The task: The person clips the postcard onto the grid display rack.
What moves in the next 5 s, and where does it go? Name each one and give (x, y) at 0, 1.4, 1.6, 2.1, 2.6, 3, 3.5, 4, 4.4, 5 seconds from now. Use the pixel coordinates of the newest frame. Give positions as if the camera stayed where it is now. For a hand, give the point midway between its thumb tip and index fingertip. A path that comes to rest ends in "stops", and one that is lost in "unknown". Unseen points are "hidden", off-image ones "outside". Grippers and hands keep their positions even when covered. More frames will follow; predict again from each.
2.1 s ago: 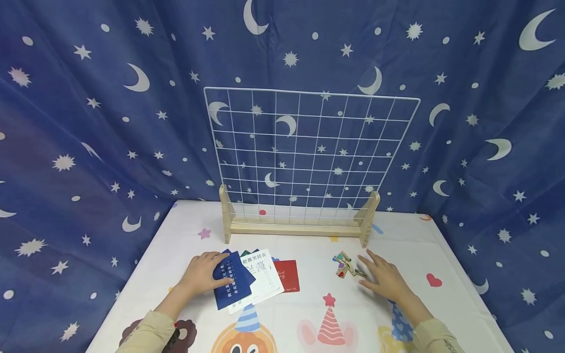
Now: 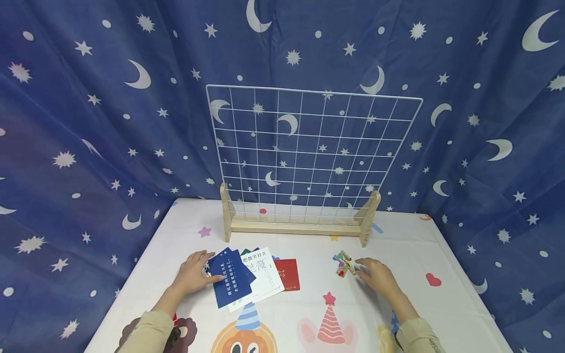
navy postcard with two lines of small text: (230, 279) (227, 278) (227, 277) (226, 277) (229, 276) (233, 273) (235, 268) (239, 270) (251, 289) (251, 283)
left hand: (218, 265) (214, 271) (213, 270) (213, 268) (216, 265) (219, 259) (222, 263) (229, 264) (241, 277) (244, 271)

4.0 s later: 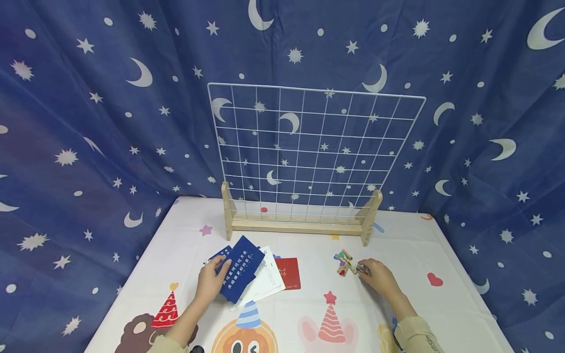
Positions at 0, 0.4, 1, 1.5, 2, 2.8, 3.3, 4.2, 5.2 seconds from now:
navy postcard with two lines of small text: (240, 269) (252, 288) (252, 282) (253, 277) (250, 269) (252, 255) (249, 249) (250, 224) (245, 196)
wooden clip with green ornament: (360, 269) (360, 269) (360, 269) (360, 269) (360, 264) (352, 262) (345, 257) (328, 243) (317, 227)
left hand: (230, 262) (242, 275) (245, 269) (243, 268) (236, 257) (236, 250) (234, 244) (233, 219) (226, 190)
right hand: (358, 271) (358, 272) (358, 272) (359, 272) (359, 264) (351, 263) (343, 258) (330, 241) (317, 224)

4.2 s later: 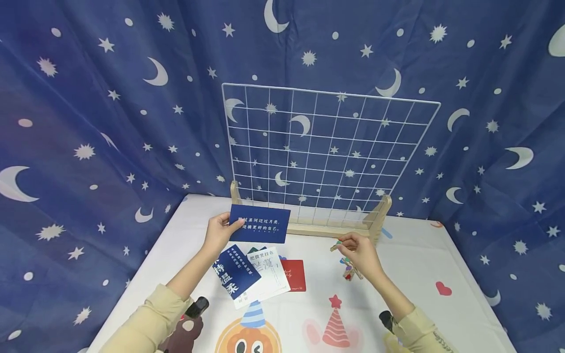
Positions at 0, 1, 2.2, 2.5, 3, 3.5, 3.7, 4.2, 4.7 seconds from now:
navy postcard with two lines of small text: (259, 224) (254, 196) (254, 155) (252, 146) (251, 135) (252, 129) stops
wooden clip with green ornament: (336, 246) (326, 229) (311, 167) (298, 151) (288, 127) (289, 110) (286, 108) (281, 104) (279, 105)
left hand: (242, 218) (235, 190) (235, 148) (233, 141) (233, 130) (231, 123) (230, 122) (232, 119) (228, 117)
right hand: (337, 244) (326, 227) (312, 163) (298, 149) (290, 123) (291, 104) (289, 102) (282, 96) (279, 96)

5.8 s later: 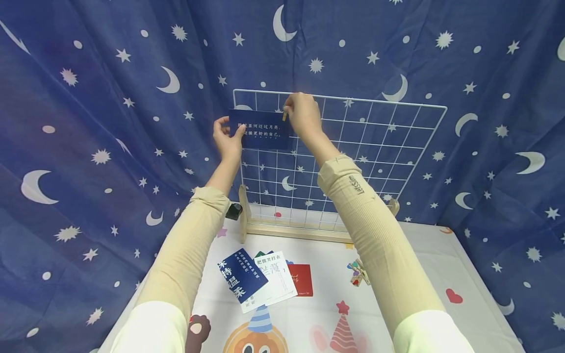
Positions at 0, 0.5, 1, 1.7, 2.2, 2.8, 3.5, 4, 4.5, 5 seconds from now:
left hand: (236, 122) (234, 122) (232, 123) (237, 124) (235, 123) (235, 125) (236, 139) (248, 167) (250, 190) (245, 209)
right hand: (284, 106) (286, 106) (283, 106) (280, 105) (282, 104) (293, 115) (308, 143) (324, 167) (339, 191) (355, 212)

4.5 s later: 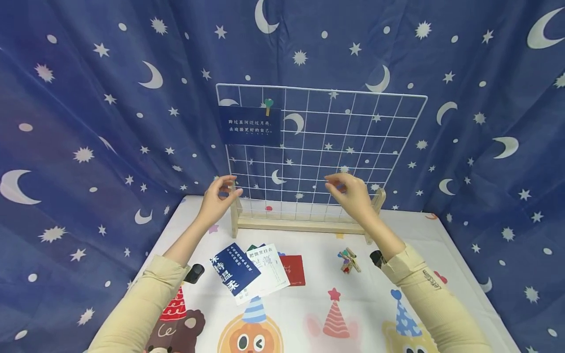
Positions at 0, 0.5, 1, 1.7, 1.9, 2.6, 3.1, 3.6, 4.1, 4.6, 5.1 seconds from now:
left hand: (238, 185) (233, 203) (224, 223) (223, 252) (223, 253) (226, 258) (224, 265) (221, 266) (215, 269) (214, 263) (220, 259)
right hand: (325, 182) (342, 202) (351, 229) (361, 247) (363, 249) (363, 254) (360, 256) (357, 260) stops

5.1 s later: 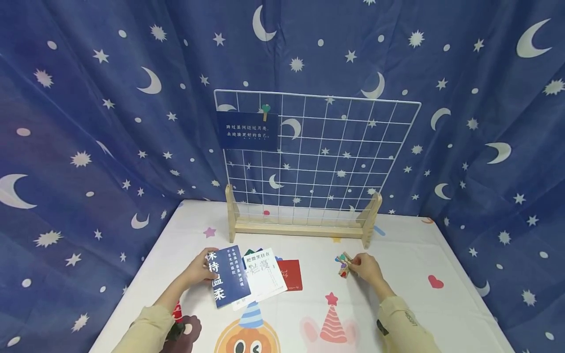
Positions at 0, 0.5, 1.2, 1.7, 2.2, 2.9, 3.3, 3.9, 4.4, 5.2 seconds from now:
navy postcard with large white characters: (228, 277) (233, 278) (242, 271) (248, 267) (253, 264) (261, 258) (266, 250) (273, 238) (279, 224) (290, 213)
small wooden clip: (350, 262) (349, 261) (352, 260) (355, 254) (355, 250) (355, 252) (355, 248) (352, 244) (350, 238) (345, 226)
left hand: (217, 263) (222, 264) (229, 256) (236, 262) (241, 259) (249, 254) (253, 245) (262, 232) (267, 219) (277, 206)
right hand: (351, 266) (352, 266) (357, 263) (357, 254) (354, 249) (354, 250) (355, 243) (353, 240) (351, 234) (346, 223)

